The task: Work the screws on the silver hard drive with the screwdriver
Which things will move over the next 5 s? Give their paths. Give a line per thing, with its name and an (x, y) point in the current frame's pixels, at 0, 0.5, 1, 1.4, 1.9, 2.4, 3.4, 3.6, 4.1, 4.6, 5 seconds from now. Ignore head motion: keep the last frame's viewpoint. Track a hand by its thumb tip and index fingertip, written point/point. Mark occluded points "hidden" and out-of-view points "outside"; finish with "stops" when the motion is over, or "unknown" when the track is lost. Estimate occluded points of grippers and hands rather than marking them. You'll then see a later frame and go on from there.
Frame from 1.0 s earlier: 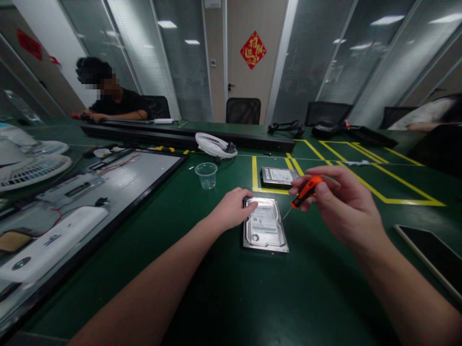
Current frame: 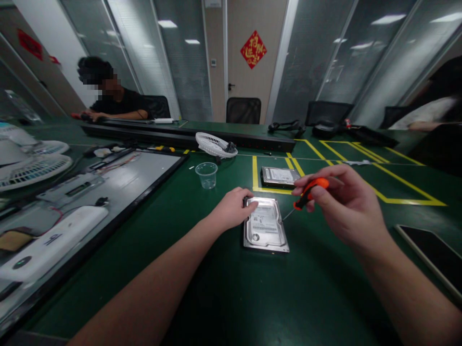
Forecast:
right hand: (310, 190)/(315, 180) (317, 185)/(307, 175) (316, 183)/(305, 173) (313, 186)/(312, 175) (312, 186)/(311, 173) (311, 187)/(310, 173) (311, 189)/(311, 174) (310, 189)/(307, 176) (314, 187)/(311, 175) (313, 188)/(309, 175) (318, 184)/(311, 174)

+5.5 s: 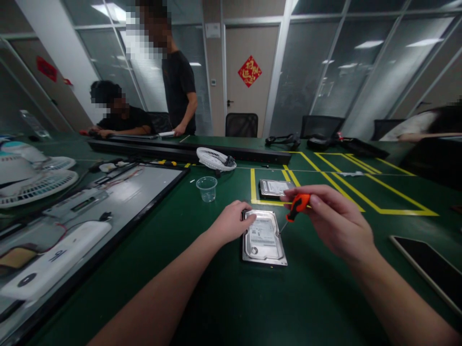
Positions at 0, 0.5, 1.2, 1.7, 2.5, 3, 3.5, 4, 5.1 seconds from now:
right hand: (311, 197)/(298, 191) (303, 204)/(305, 192) (307, 201)/(295, 191) (301, 202)/(300, 191) (300, 203)/(298, 188) (307, 198)/(297, 186) (298, 205)/(298, 190) (298, 205)/(296, 193) (301, 201)/(299, 190)

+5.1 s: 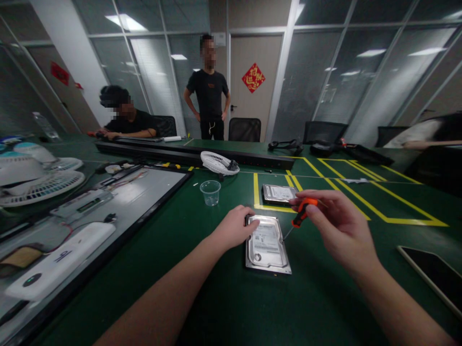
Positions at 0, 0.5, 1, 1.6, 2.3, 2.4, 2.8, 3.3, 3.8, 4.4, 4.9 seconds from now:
right hand: (307, 208)/(305, 196) (308, 208)/(302, 197) (308, 208)/(300, 196) (309, 209)/(301, 195) (300, 213)/(301, 196) (303, 212)/(302, 195) (302, 211)/(303, 196) (298, 213)/(301, 198) (302, 210)/(303, 197) stops

